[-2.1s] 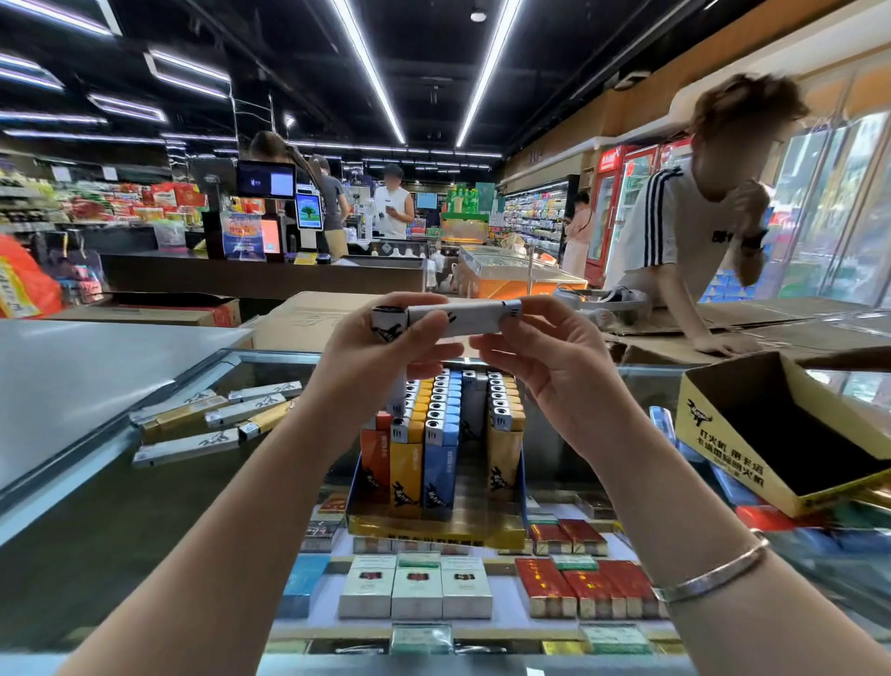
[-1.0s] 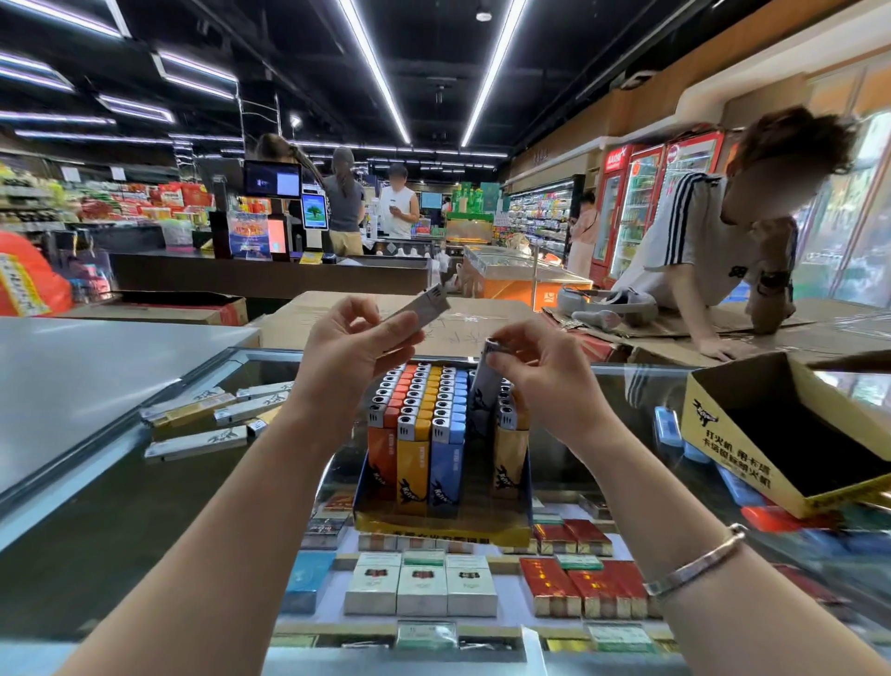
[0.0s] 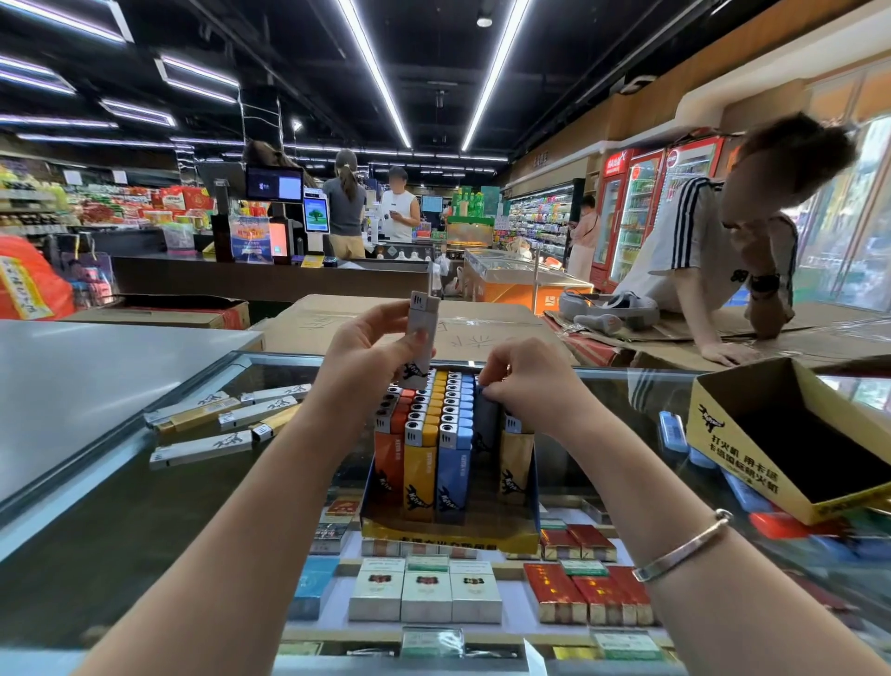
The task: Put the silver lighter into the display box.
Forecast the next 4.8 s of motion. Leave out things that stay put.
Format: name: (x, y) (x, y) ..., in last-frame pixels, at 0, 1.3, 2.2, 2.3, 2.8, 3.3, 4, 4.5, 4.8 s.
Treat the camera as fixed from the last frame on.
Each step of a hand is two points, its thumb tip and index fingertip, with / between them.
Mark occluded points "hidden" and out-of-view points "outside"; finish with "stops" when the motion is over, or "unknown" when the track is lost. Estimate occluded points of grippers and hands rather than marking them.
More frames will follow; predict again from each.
silver lighter: (418, 339) (503, 366) (488, 423) stops
silver lighter: (276, 393) (276, 393) (276, 393) (276, 393) (276, 393) (276, 393) (304, 396) (330, 393) (324, 300)
silver lighter: (256, 411) (256, 411) (256, 411) (256, 411) (256, 411) hidden hidden (302, 449) (319, 383)
gold lighter: (276, 421) (276, 421) (276, 421) (276, 421) (276, 421) (276, 421) (316, 419) (332, 395) (353, 362)
left hand: (424, 329)/(427, 304) (479, 407)/(480, 373) (482, 409)/(480, 382) (480, 406)/(481, 380) (446, 361)/(451, 354) (327, 426)/(289, 393) (339, 415)/(293, 391) (348, 424)/(335, 406) (371, 317)/(359, 317)
right hand: (489, 386)/(477, 386) (502, 330)/(503, 312) (473, 386)/(478, 381) (474, 385)/(478, 381) (480, 379)/(473, 380) (479, 381)/(462, 381) (476, 382)/(462, 382) (476, 380)/(463, 380) (476, 362)/(466, 368)

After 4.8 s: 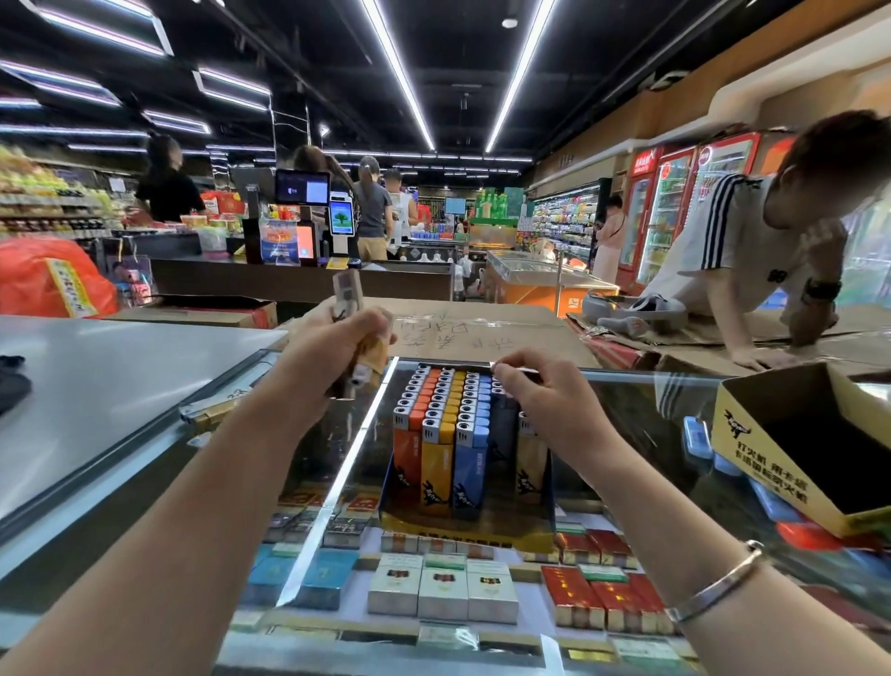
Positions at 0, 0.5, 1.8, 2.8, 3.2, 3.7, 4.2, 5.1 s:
silver lighter: (347, 300) (420, 289) (428, 306) (437, 314) (438, 315) (440, 316) (466, 324) (505, 408)
silver lighter: (341, 379) (432, 374) (403, 320) (402, 321) (401, 321) (402, 319) (419, 323) (423, 355)
gold lighter: (370, 355) (469, 313) (535, 454) (534, 459) (534, 460) (536, 468) stops
left hand: (392, 317)/(381, 317) (452, 304)/(455, 305) (449, 304)/(439, 294) (451, 312)/(416, 270) (451, 310)/(419, 273) (451, 311)/(422, 277) (474, 323)/(451, 287) (415, 313)/(422, 323)
right hand: (493, 362)/(484, 368) (464, 371)/(455, 340) (514, 441)/(507, 408) (517, 435)/(513, 411) (516, 439)/(512, 415) (509, 440)/(525, 428) (491, 361)/(483, 331) (504, 374)/(490, 357)

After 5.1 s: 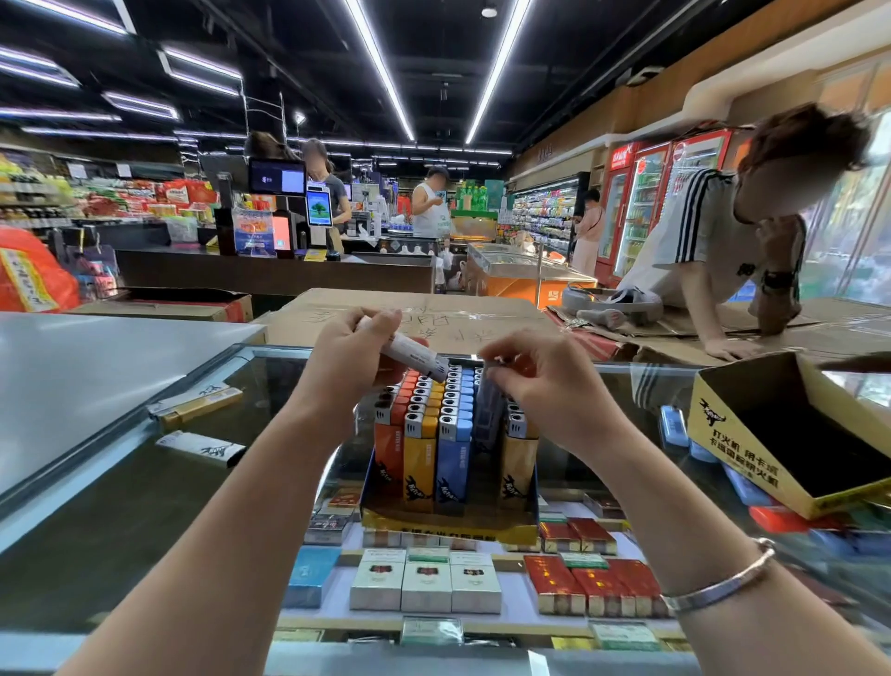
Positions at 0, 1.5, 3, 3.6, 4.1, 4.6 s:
silver lighter: (489, 401) (486, 431) (486, 431) (486, 431) (485, 427) (507, 377)
silver lighter: (404, 348) (464, 346) (503, 378) (452, 321) (449, 328) (446, 330)
left hand: (396, 305)/(403, 315) (480, 363)/(475, 328) (477, 455)/(488, 380) (462, 353)/(463, 339) stops
right hand: (486, 367)/(472, 349) (504, 333)/(501, 327) (517, 348)/(496, 328) (499, 337)/(494, 328) (473, 391)/(471, 382) (522, 329)/(511, 330)

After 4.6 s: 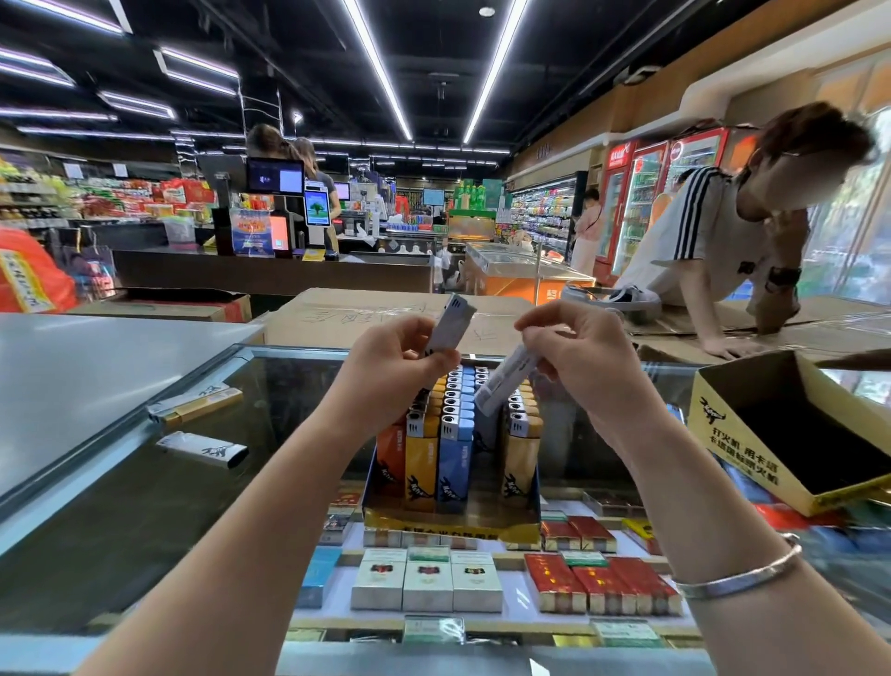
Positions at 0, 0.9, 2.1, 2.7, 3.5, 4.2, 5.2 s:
silver lighter: (508, 376) (506, 361) (488, 436) (488, 436) hidden hidden hidden
silver lighter: (447, 329) (445, 327) (476, 345) (497, 383) (487, 434) stops
gold lighter: (200, 407) (200, 407) (200, 407) (200, 407) (200, 407) hidden (243, 407)
silver lighter: (188, 399) (188, 399) (188, 399) (188, 399) (188, 399) hidden (240, 395)
left hand: (461, 349)/(459, 340) (457, 350)/(455, 340) (481, 369)/(487, 350) (485, 463)/(505, 387) (483, 452)/(495, 375) (242, 420)/(304, 400) (265, 408)/(215, 389)
right hand: (522, 328)/(511, 330) (505, 328)/(503, 301) (500, 347)/(501, 313) (503, 348)/(483, 331) (488, 397)/(469, 394) (478, 379)/(465, 384) (477, 380)/(465, 384)

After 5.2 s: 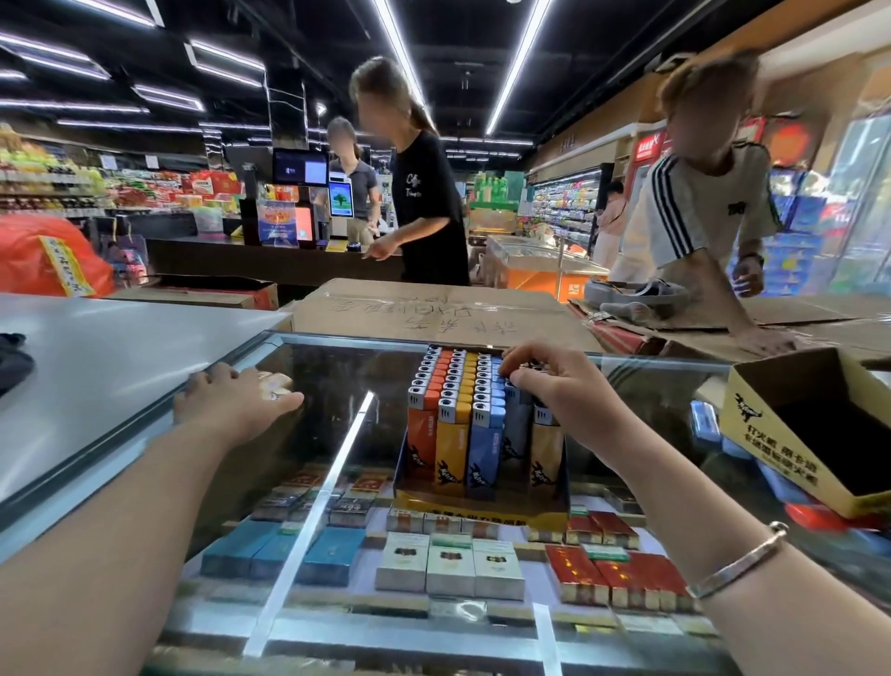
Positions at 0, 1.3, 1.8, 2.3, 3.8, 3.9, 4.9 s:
silver lighter: hidden (506, 300) (496, 308) (535, 298) (524, 421) (522, 424) (521, 436)
gold lighter: (276, 390) (456, 239) (437, 252) (466, 265) (489, 320) (488, 320) (522, 326)
silver lighter: (273, 379) (483, 252) (476, 245) hidden hidden hidden (513, 293)
left hand: (296, 392)/(248, 372) (476, 258)/(466, 244) (465, 267)/(446, 250) (490, 305)/(474, 273) (497, 352)/(492, 320) (497, 352)/(492, 320) (550, 355)/(522, 308)
right hand: (507, 369)/(496, 373) (512, 332)/(515, 312) (475, 369)/(478, 326) (567, 303)/(565, 278) (515, 387)/(492, 373) (516, 395)/(490, 377) (556, 312)/(555, 325)

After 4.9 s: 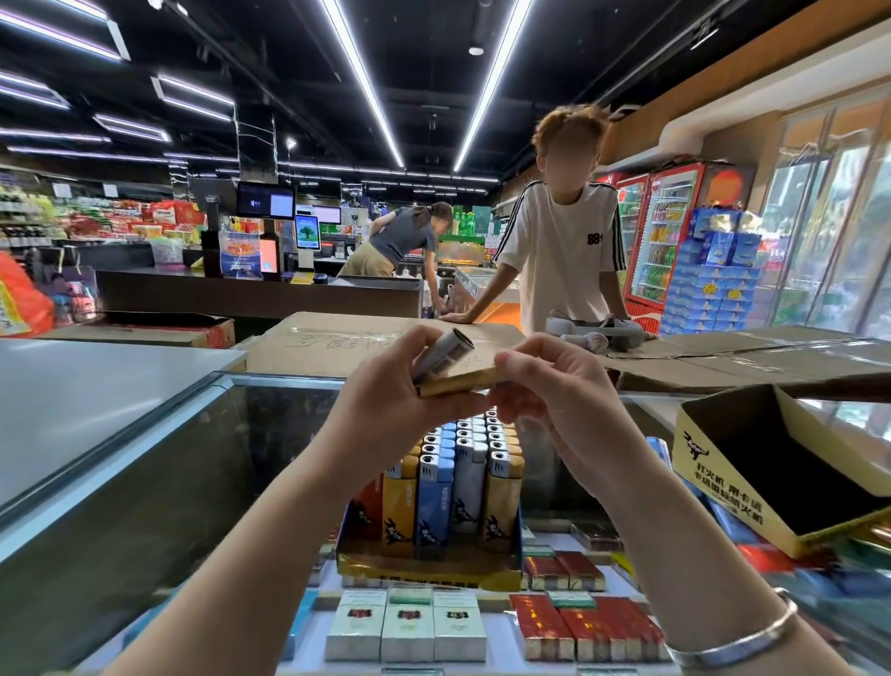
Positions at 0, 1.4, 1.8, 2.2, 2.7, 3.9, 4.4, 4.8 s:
gold lighter: (462, 381) (507, 492) (504, 507) (502, 513) stops
silver lighter: (440, 355) (432, 394) (432, 392) (431, 383) (440, 360) (499, 411) (487, 427) (486, 432)
left hand: (495, 405)/(469, 356) (458, 373)/(459, 369) (456, 371)/(457, 368) (448, 361)/(449, 362) (430, 347)/(411, 328) (466, 491)/(489, 426) (459, 509)/(492, 411) (453, 520)/(485, 401)
right hand: (500, 361)/(501, 373) (479, 470)/(485, 439) (477, 486)/(491, 457) (471, 493)/(481, 465) (465, 423)/(475, 362) (520, 392)/(508, 368) (500, 413)/(483, 384) (503, 411)/(479, 392)

